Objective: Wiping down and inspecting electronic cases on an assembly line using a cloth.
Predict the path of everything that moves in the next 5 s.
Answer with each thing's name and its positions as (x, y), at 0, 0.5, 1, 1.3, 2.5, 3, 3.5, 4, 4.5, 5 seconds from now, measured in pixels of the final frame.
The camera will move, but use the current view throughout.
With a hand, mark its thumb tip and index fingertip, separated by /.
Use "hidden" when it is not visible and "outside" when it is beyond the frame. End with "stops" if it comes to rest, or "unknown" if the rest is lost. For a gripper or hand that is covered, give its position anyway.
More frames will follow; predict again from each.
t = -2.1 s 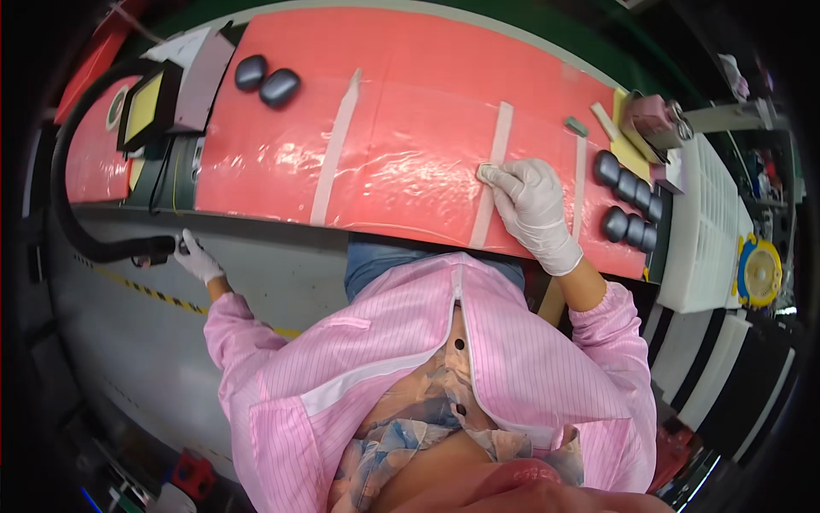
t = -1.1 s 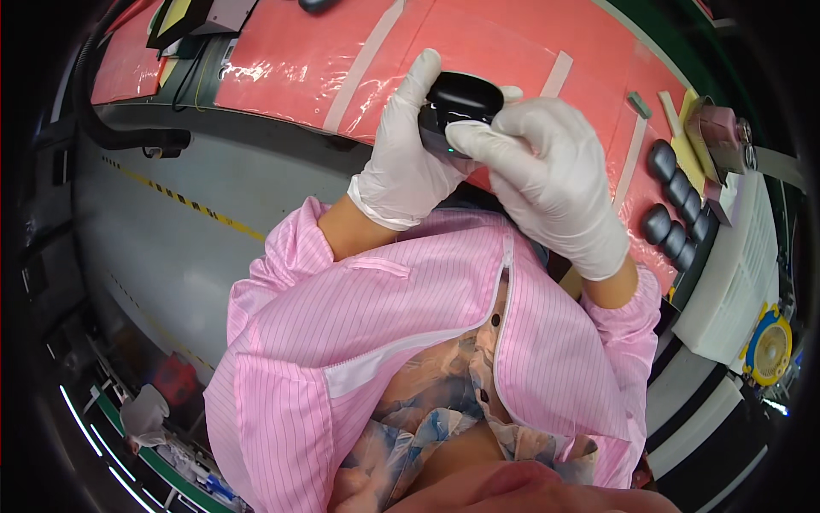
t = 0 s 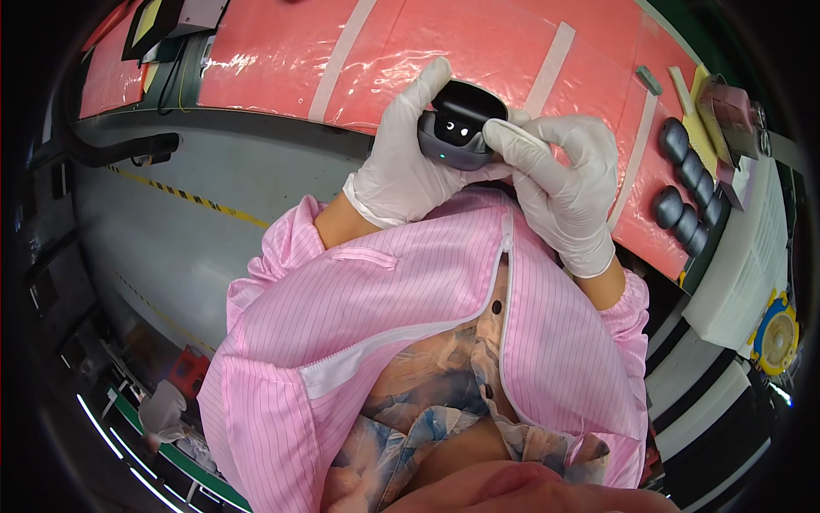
dark gray earbud charging case: (461, 126) (465, 119) (467, 127) (468, 141) (459, 126) (456, 125) (457, 121) (473, 97) (477, 125) (480, 123)
small white wiping cloth: (497, 132) (548, 122) (575, 136) (512, 141) (515, 141) (521, 139) (499, 151) (455, 129) (556, 128) (564, 102)
left hand: (426, 59)/(496, 102) (432, 50)/(512, 97) (450, 59)/(527, 116) (420, 59)/(514, 96) (387, 107)/(497, 79) (374, 108)/(496, 74) (395, 114)/(496, 72) (415, 64)/(493, 75) (426, 73)/(508, 98) (447, 72)/(512, 112)
right hand: (507, 161)/(484, 143) (537, 152)/(537, 114) (573, 140)/(581, 105) (534, 149)/(520, 123) (533, 156)/(538, 119) (533, 153)/(536, 122) (495, 189)/(479, 164) (485, 151)/(461, 130) (569, 142)/(562, 113) (582, 114)/(569, 95)

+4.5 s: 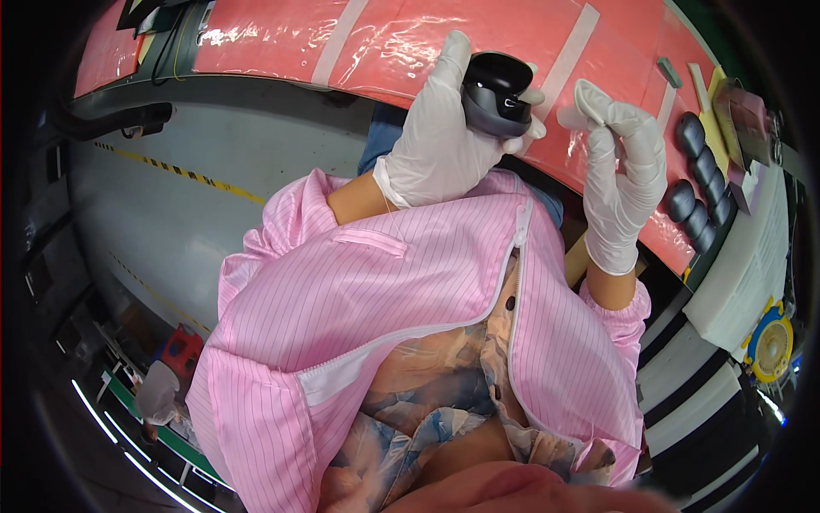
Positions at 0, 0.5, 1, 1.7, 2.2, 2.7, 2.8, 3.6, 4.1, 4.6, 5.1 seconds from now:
dark gray earbud charging case: (497, 96) (501, 95) (499, 96) (502, 111) (520, 111) (511, 96) (516, 93) (513, 108) (495, 88) (512, 95) (519, 101)
small white wiping cloth: (583, 106) (589, 82) (584, 110) (558, 122) (566, 131) (551, 102) (559, 89) (605, 81) (575, 93) (560, 91) (569, 95)
left hand: (446, 38)/(532, 72) (468, 40)/(534, 87) (454, 40)/(531, 90) (413, 36)/(548, 84) (491, 54)/(572, 84) (506, 62)/(546, 63) (500, 57)/(544, 61) (495, 68)/(547, 93) (470, 40)/(532, 61) (517, 83)/(537, 80) (527, 142)/(528, 15)
right hand: (595, 123)/(591, 92) (606, 97)/(596, 76) (599, 126)/(583, 108) (579, 133)/(576, 115) (581, 131)/(579, 114) (551, 123)/(545, 90) (559, 117)/(561, 82) (526, 136)/(550, 54) (584, 109)/(591, 76) (576, 107)/(568, 78) (554, 120)/(557, 91)

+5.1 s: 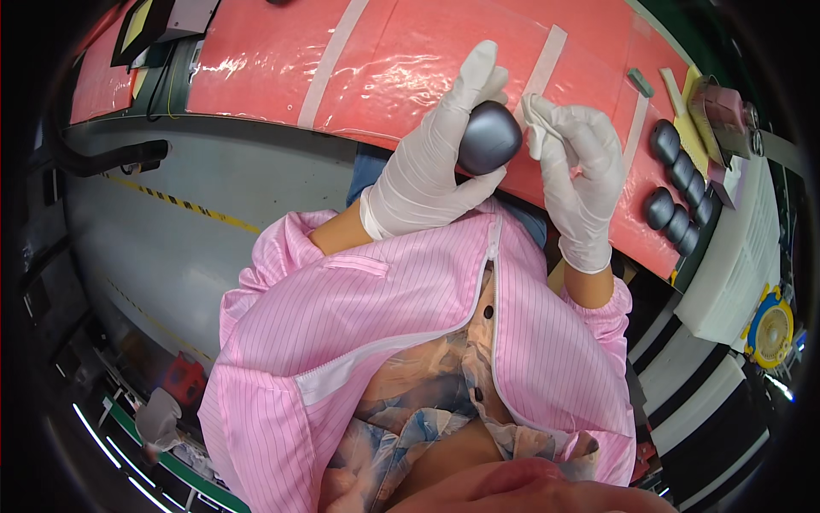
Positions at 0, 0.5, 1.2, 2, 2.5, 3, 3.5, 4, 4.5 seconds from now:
dark gray earbud charging case: (487, 137) (485, 141) (521, 161) (633, 189) (642, 189) stops
dark gray earbud charging case: hidden hidden hidden hidden hidden outside (578, 78) (504, 149) (204, 143)
small white wiping cloth: (537, 123) (525, 171) (567, 125) (561, 129) (538, 116) (547, 114) (583, 138) (525, 84) (546, 119)
left hand: (499, 172)/(489, 54) (497, 180)/(455, 36) (518, 200)/(491, 29) (479, 131)/(491, 67) unknown
right hand: (524, 149)/(524, 122) (507, 162)/(493, 146) (504, 180)/(516, 137) (620, 178)/(642, 157) (539, 83)/(539, 68) (553, 75)/(551, 57) (598, 72)/(591, 41) (553, 98)/(525, 78) (549, 128)/(568, 100)

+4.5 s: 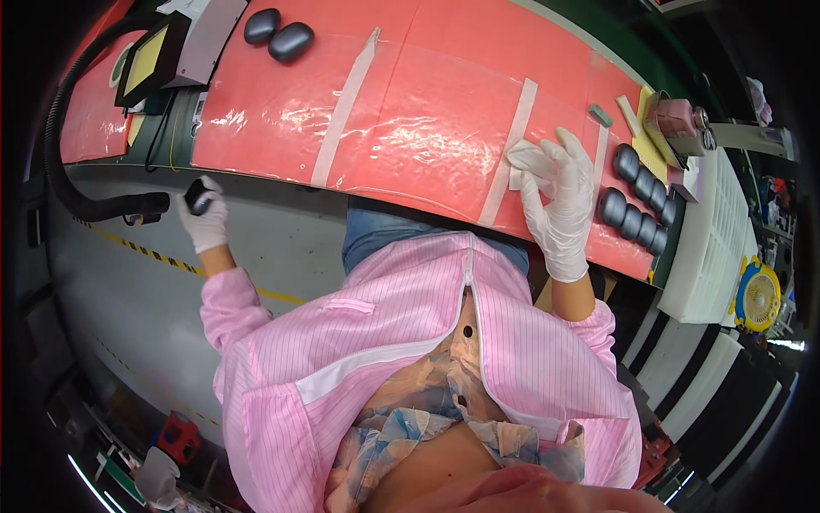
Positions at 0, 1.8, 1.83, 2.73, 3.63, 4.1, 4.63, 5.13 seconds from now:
dark gray earbud charging case: (199, 196) (288, 216) (299, 208) (477, 163) (474, 177) (487, 191) (477, 180) (475, 178)
small white wiping cloth: (527, 163) (604, 149) (647, 130) (507, 163) (504, 180) (510, 176) (500, 228) (474, 217)
left hand: (177, 195)/(201, 178) (242, 204)/(313, 174) (247, 188)/(325, 162) (441, 104)/(502, 134) (427, 122)/(503, 151) (458, 176)/(498, 145) (453, 173)/(491, 138) (470, 185)/(484, 131)
right hand: (529, 169)/(543, 144) (607, 144)/(606, 134) (638, 135)/(640, 127) (529, 178)/(510, 156) (514, 191)/(507, 182) (516, 188)/(514, 173) (504, 239)/(495, 222) (482, 217)/(474, 201)

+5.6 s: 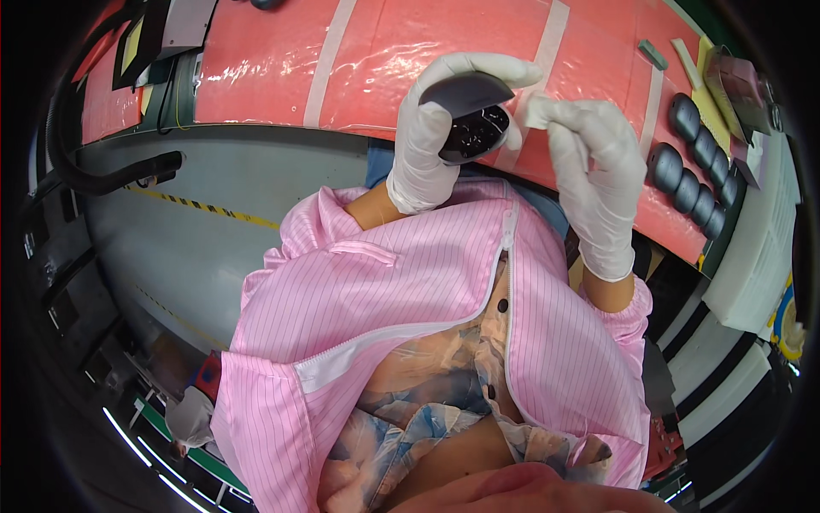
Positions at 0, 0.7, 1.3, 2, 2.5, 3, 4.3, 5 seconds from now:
dark gray earbud charging case: (470, 115) (469, 110) (485, 111) (502, 130) (497, 128) (489, 124) (493, 105) (494, 109)
small white wiping cloth: (534, 113) (533, 140) (537, 113) (557, 117) (583, 134) (552, 130) (493, 104) (541, 102)
left hand: (427, 108)/(514, 73) (424, 103)/(511, 63) (425, 98)/(511, 58) (467, 77)/(538, 85) (455, 125)/(541, 90) (416, 87)/(538, 84) (432, 45)/(515, 90) (447, 54)/(517, 92)
right hand: (548, 132)/(542, 111) (530, 174)/(518, 150) (527, 146)/(525, 112) (572, 139)/(565, 121) (586, 154)/(590, 131) (566, 148)/(557, 131) (541, 130)/(511, 107) (563, 123)/(548, 100)

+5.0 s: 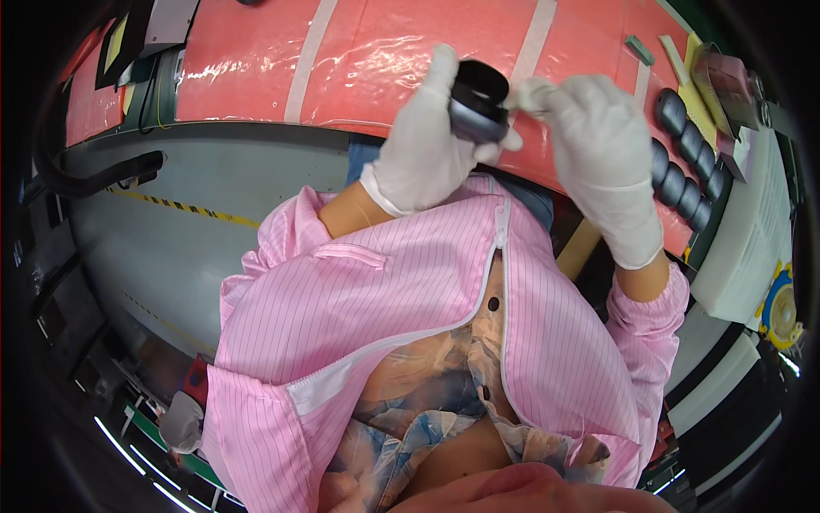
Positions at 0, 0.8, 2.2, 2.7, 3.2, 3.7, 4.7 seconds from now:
dark gray earbud charging case: (479, 103) (470, 97) (481, 118) (487, 114) (483, 107) (473, 104) (459, 117)
small white wiping cloth: (528, 96) (484, 79) (487, 85) (505, 103) (494, 86) (554, 108) (521, 143)
left hand: (433, 47)/(503, 85) (433, 40)/(502, 82) (440, 55)/(506, 97) (461, 54)/(508, 97) (459, 51)/(509, 92) (432, 54)/(514, 95) (425, 89)/(510, 77)
right hand: (550, 117)/(535, 94) (501, 100)/(495, 74) (519, 108)/(505, 84) (519, 119)/(509, 92) (515, 104)/(504, 85) (556, 119)/(553, 103) (537, 145)/(528, 127)

